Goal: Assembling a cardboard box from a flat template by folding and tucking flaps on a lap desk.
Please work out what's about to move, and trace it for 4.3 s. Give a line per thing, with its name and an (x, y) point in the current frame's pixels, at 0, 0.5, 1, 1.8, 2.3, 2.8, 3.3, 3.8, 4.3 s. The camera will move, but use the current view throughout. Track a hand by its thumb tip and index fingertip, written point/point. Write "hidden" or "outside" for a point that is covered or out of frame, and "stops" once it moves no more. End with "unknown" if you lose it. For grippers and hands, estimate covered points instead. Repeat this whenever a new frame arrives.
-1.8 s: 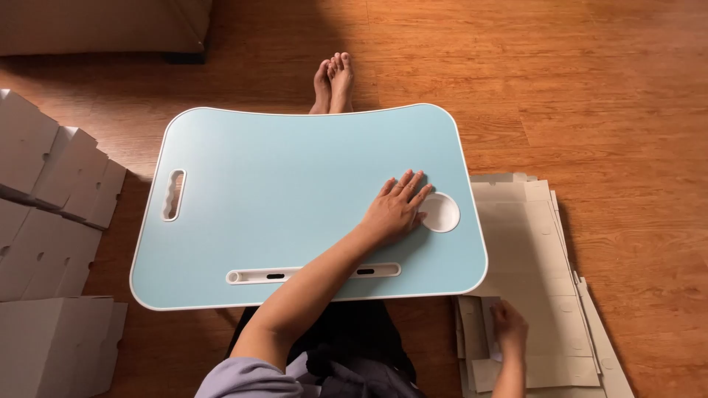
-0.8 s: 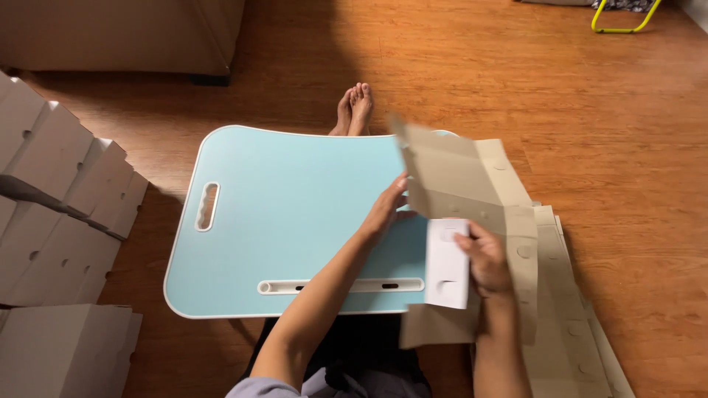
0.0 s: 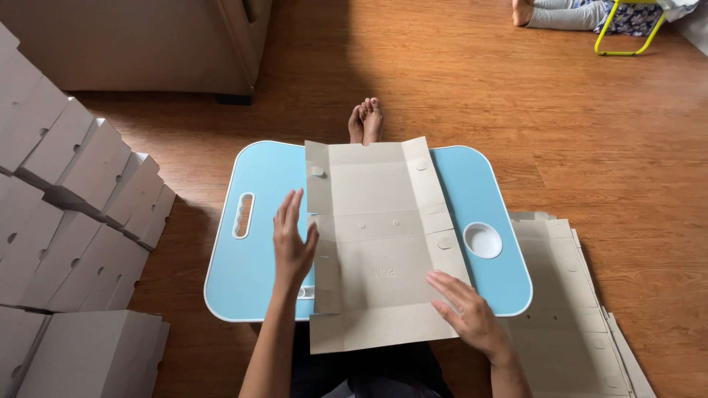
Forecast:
cardboard box template: (384, 243) (382, 235) (382, 232) (384, 228) (384, 227) (383, 228) (384, 227) (384, 227) (387, 240)
left hand: (309, 225)/(301, 192) (340, 343)/(347, 297) (342, 331)/(345, 297) (325, 293)/(319, 263) (380, 337)/(397, 297) (371, 325)/(388, 293) (327, 311)/(339, 278) (328, 310)/(341, 278) (330, 318)/(342, 301)
right hand: (434, 304)/(426, 277) (406, 334)/(409, 284) (434, 328)/(407, 296) (452, 283)/(446, 277) (443, 280)/(443, 266) (386, 324)/(392, 285) (402, 323)/(422, 277) (416, 320)/(422, 276) (473, 324)/(443, 294)

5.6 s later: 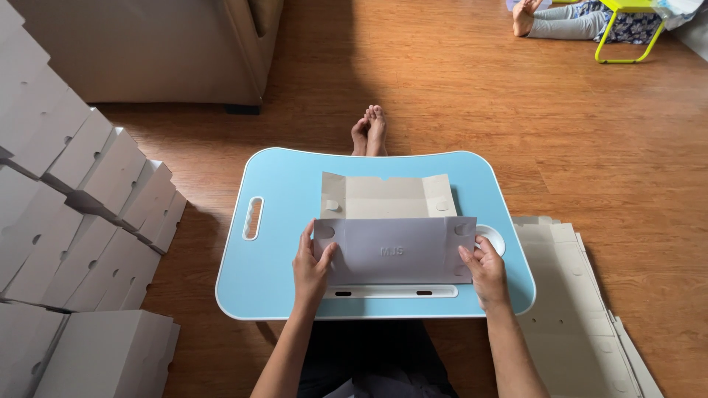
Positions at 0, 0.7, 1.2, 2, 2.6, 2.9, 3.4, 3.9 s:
left hand: (333, 241)/(314, 219) (353, 265)/(362, 241) (368, 269)/(379, 249) (385, 235)/(389, 224) (390, 219)/(391, 214) (390, 221)/(392, 213) (389, 220)/(388, 211) (364, 214)/(362, 210)
right hand: (461, 248)/(463, 232) (454, 251)/(465, 233) (390, 261)/(377, 244) (400, 196)/(400, 178) (400, 190)/(405, 177) (394, 187)/(401, 169) (397, 187)/(408, 178) (402, 187)/(414, 196)

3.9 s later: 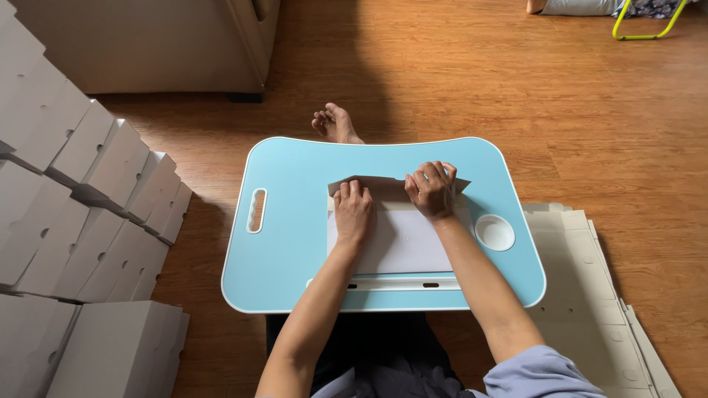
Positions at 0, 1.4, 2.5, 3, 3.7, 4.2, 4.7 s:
left hand: (367, 202)/(364, 198) (393, 197)/(393, 180) (383, 196)/(378, 175) (379, 195)/(373, 174) (356, 186)/(348, 168) stops
right hand: (406, 175)/(418, 184) (399, 197)/(410, 196) (387, 197)/(381, 179) (402, 186)/(413, 169) (432, 186)/(430, 166) (364, 207)/(358, 188) (373, 200)/(368, 185)

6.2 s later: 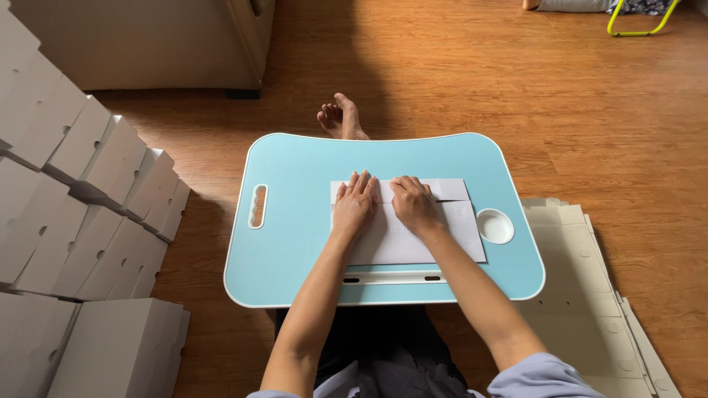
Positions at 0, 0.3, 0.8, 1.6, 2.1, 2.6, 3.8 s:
left hand: (373, 198)/(374, 179) (376, 198)/(377, 179) (375, 199)/(377, 179) (369, 198)/(376, 180) (401, 203)/(403, 182) (370, 199)/(373, 180) (349, 197)/(351, 176)
right hand: (397, 194)/(389, 185) (422, 193)/(415, 184) (449, 186)/(446, 181) (387, 206)/(383, 189) (409, 195)/(406, 180) (406, 196)/(404, 180) (364, 212)/(358, 198)

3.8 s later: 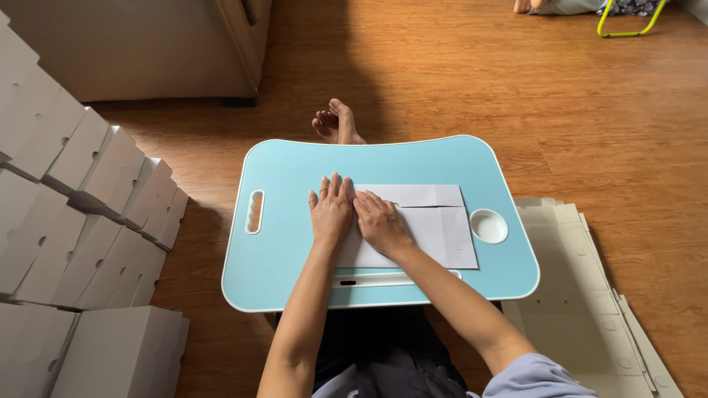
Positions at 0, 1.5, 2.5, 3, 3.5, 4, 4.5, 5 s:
cardboard box template: (398, 227) (400, 222) (399, 226) (394, 225) (377, 218) (375, 216) (375, 216) (371, 220)
left hand: (345, 201)/(347, 180) (392, 237)/(388, 207) (391, 252)/(402, 209) (386, 220)/(391, 209) (371, 273)/(382, 265) (380, 274)/(382, 249) (376, 275)/(370, 250) (329, 294)/(330, 263)
right hand: (361, 216)/(354, 201) (459, 190)/(444, 180) (466, 188)/(453, 180) (462, 188)/(449, 183) (461, 187)/(448, 181) (427, 209)/(426, 194) (405, 251)/(408, 229) (416, 246)/(413, 234)

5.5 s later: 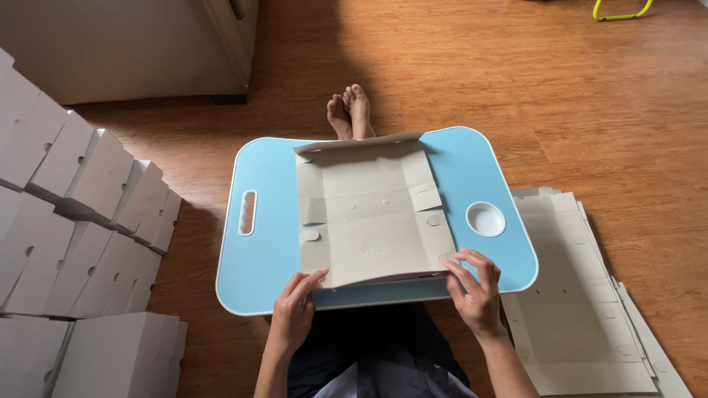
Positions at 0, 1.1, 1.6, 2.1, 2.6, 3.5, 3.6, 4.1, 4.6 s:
left hand: (302, 300)/(325, 271) (318, 295)/(331, 302) (314, 303)/(335, 265) (344, 299)/(361, 279) (392, 321)/(401, 277) (392, 307)/(413, 282) (393, 305)/(413, 282) (386, 316)/(413, 285) (308, 254)/(279, 224)
right hand: (454, 271)/(444, 263) (426, 300)/(409, 279) (431, 295)/(406, 282) (430, 296)/(406, 281) (411, 304)/(404, 271) (412, 269)/(429, 231) (411, 268)/(431, 229) (405, 244)/(402, 227) (402, 244)/(398, 235)

